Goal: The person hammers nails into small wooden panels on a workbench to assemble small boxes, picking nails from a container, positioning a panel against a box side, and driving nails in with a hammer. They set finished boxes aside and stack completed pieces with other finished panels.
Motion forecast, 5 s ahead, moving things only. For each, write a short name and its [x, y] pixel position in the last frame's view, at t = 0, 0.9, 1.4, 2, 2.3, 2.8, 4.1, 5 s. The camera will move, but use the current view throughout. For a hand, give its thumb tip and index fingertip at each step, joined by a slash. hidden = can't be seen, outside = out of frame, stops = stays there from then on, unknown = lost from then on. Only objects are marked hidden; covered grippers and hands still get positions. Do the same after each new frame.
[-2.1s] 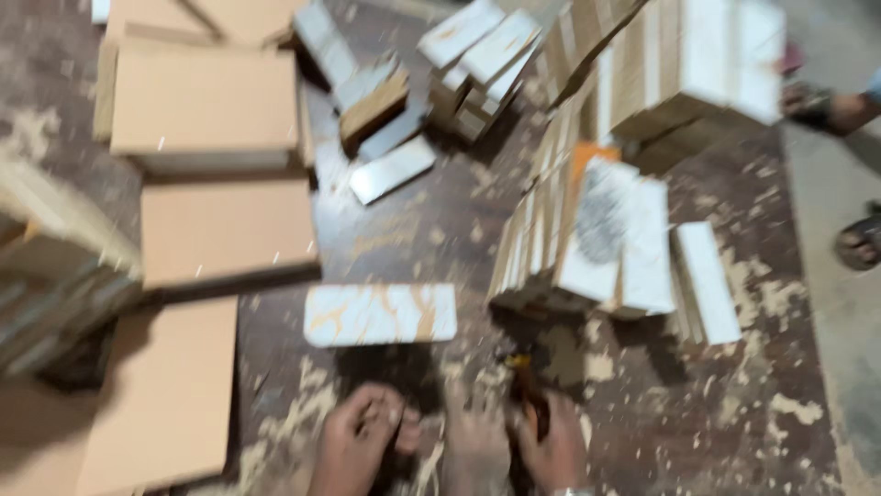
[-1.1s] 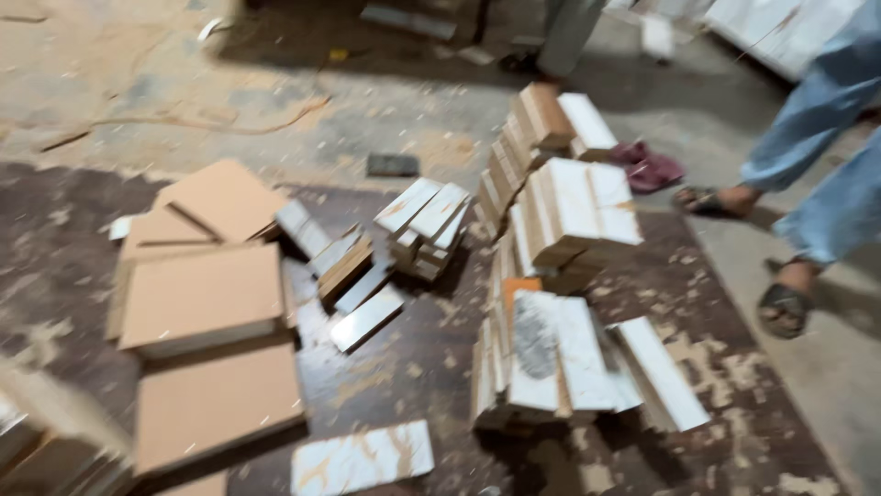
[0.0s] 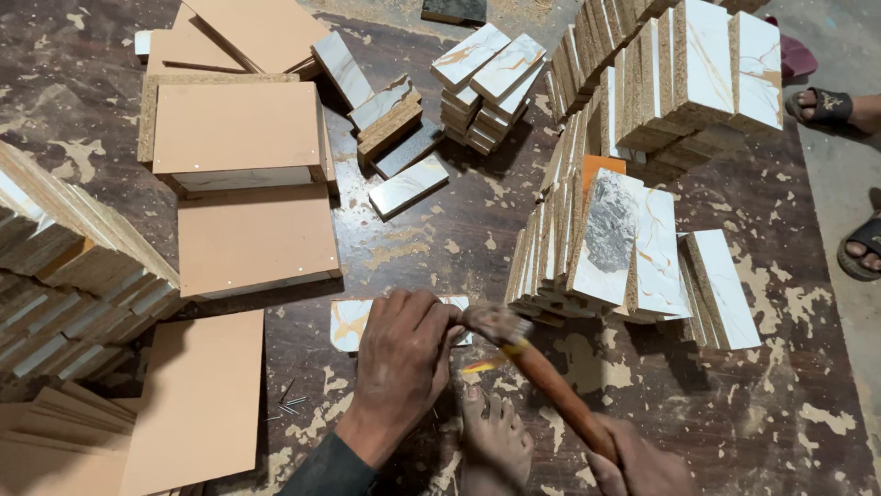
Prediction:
wooden-handled hammer: [551, 383] [606, 371] [567, 368] [568, 387] [569, 389] [563, 389] [597, 374] [549, 372]
left hand: [459, 328]/[449, 317] [466, 331]/[457, 326] [462, 330]/[455, 323] [464, 351]/[451, 287] [445, 353]/[441, 292] [445, 341]/[431, 287] [440, 331]/[437, 286] [447, 341]/[444, 285]
right hand: [595, 448]/[591, 415] [630, 439]/[616, 423] [600, 431]/[592, 424] [600, 444]/[588, 435] [601, 450]/[585, 436] [604, 456]/[586, 432] [622, 432]/[612, 428] [608, 432]/[610, 430]

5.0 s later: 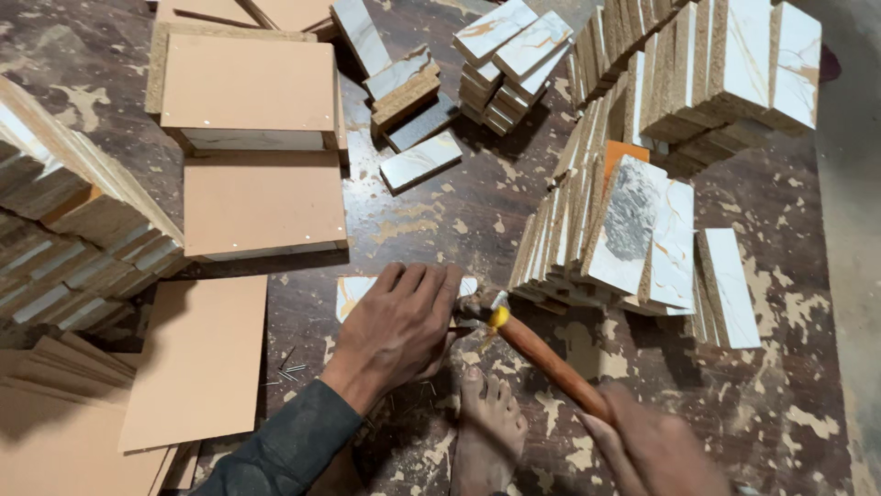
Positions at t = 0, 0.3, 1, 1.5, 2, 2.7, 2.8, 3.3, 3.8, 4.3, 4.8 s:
wooden-handled hammer: [544, 358] [547, 357] [550, 381] [520, 365] [521, 338] stops
small open box with marble-patterned sides: [406, 302] [407, 303] [410, 302] [404, 302] [399, 306] [382, 304] [376, 305] [378, 308] [400, 324] [430, 367] [399, 335]
left hand: [448, 318]/[449, 262] [452, 326]/[442, 263] [459, 329]/[447, 262] [451, 327]/[442, 261] [438, 334]/[438, 268] [429, 335]/[427, 266] [419, 337]/[423, 268] [420, 341]/[429, 268] [438, 351]/[435, 272] [385, 343]/[374, 287] [325, 315]/[316, 285]
right hand: [597, 420]/[599, 419] [587, 399]/[585, 382] [569, 428]/[572, 407] [520, 404]/[534, 387] [483, 370]/[492, 325] [458, 367]/[472, 324] [454, 364]/[469, 319] [437, 358]/[461, 282] [457, 367]/[469, 290] [480, 362]/[487, 325] [482, 339]/[496, 291]

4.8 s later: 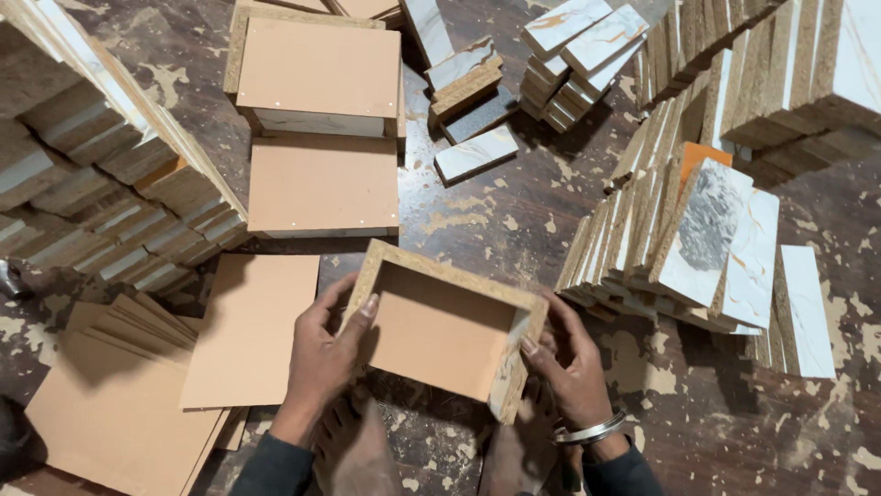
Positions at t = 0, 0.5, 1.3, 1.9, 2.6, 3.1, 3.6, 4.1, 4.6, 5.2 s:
small open box with marble-patterned sides: [443, 331] [399, 162] [398, 173] [414, 261] [415, 258] [369, 99] [332, 84] stops
thin tan rectangular panel: [251, 331] [251, 331] [251, 331] [251, 331] [251, 331] [251, 331] [251, 331] [265, 319] [444, 304] [420, 254]
left hand: [374, 303]/[366, 272] [316, 151]/[314, 136] [332, 216]/[302, 156] [329, 293]/[313, 243] [324, 279]/[305, 241] [308, 124]/[282, 72] [306, 220]/[295, 198] [286, 386]/[287, 329] [429, 394]/[412, 315] [386, 311]/[394, 288]
right hand: [526, 343]/[543, 295] [486, 205]/[502, 163] [494, 215]/[514, 164] [514, 316]/[537, 287] [494, 285]/[526, 256] [460, 118]/[471, 93] [440, 189]/[447, 133] [415, 370]/[415, 313] [473, 334]/[464, 314] [658, 273]/[720, 252]

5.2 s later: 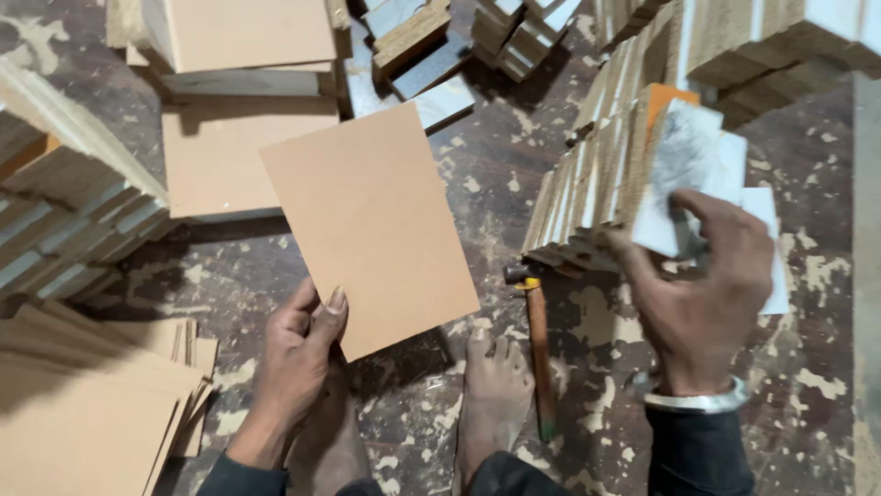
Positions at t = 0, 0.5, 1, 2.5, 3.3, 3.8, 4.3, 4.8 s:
thin tan rectangular panel: [369, 230] [335, 213] [355, 217] [334, 217] [342, 201] [337, 202] stops
white chipboard strip with grey patch: [674, 179] [462, 283] [388, 294] [378, 300] [337, 302] [337, 289] [349, 291] [358, 285]
left hand: [340, 295]/[349, 267] [303, 253]/[316, 240] [321, 242]/[331, 243] [307, 264]/[309, 261] [389, 283]/[398, 249] [288, 253]/[294, 261] [306, 267]/[307, 286] [316, 298]/[305, 275]
right hand: [624, 229]/[686, 203] [495, 281]/[488, 270] [438, 281]/[427, 265] [424, 284]/[420, 266] [402, 279]/[397, 252] [401, 282]/[400, 265] [392, 293]/[403, 257] [407, 270]/[417, 256]

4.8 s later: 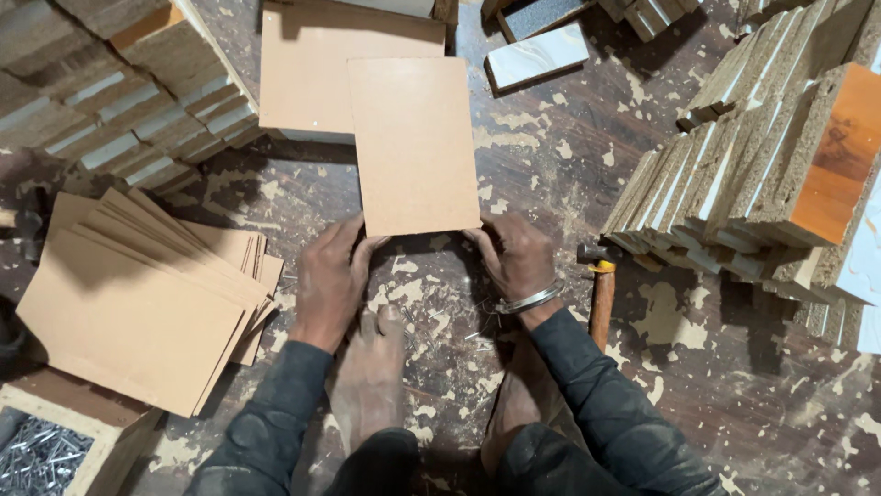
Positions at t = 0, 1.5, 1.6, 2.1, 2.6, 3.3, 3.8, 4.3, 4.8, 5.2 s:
wooden-handled hammer: [602, 306] [602, 306] [602, 306] [602, 306] [601, 327] [591, 343] [564, 335] [561, 333] [551, 321] [559, 297]
small steel nail: hidden hidden hidden hidden hidden [480, 309] [431, 305] [435, 292] [449, 277] [456, 254]
left hand: [379, 239]/[372, 213] [346, 248]/[358, 238] [351, 254]/[359, 243] [416, 301]/[408, 287] [451, 333]/[461, 322] [449, 312]/[476, 307] [433, 303]/[449, 304] [430, 295]/[436, 289] [442, 277]/[445, 269] [458, 239]/[460, 227]
right hand: [471, 229]/[483, 215] [477, 229]/[492, 229] [477, 235]/[491, 230] [532, 271]/[541, 275] [597, 309]/[604, 307] [584, 332]/[587, 306] [552, 327]/[538, 306] [550, 335]/[532, 312] [543, 341]/[523, 325] [554, 353]/[542, 361]

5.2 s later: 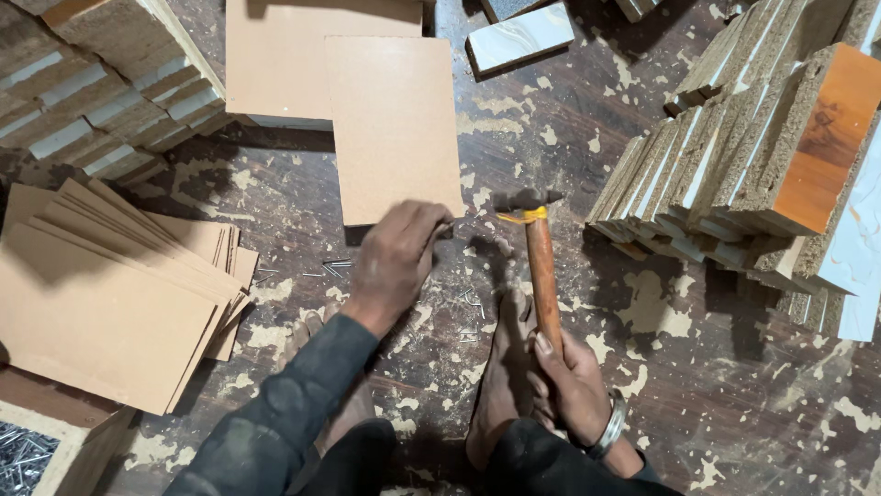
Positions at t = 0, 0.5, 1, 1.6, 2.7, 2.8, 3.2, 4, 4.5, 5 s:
wooden-handled hammer: [545, 289] [506, 289] [525, 270] [503, 282] [549, 235] [549, 235] [549, 235] [549, 235] [561, 251] [512, 275]
small steel nail: [442, 246] [450, 215] [450, 214] hidden [451, 215] stops
left hand: [443, 230]/[445, 218] [441, 215]/[439, 207] [433, 210]/[440, 206] [443, 215]/[443, 209] [354, 232]/[356, 205] [354, 233]/[358, 208] [348, 237]/[357, 213] [345, 232]/[354, 213] [337, 234]/[349, 213] [341, 228]/[353, 207]
right hand: [541, 344]/[529, 352] [518, 338]/[524, 324] [528, 320]/[519, 327] [523, 325]/[526, 330] [460, 220]/[469, 201] [463, 220]/[471, 204] [471, 219]/[476, 217] [539, 290]/[587, 262] [540, 324]/[530, 323] [527, 333]/[527, 323]

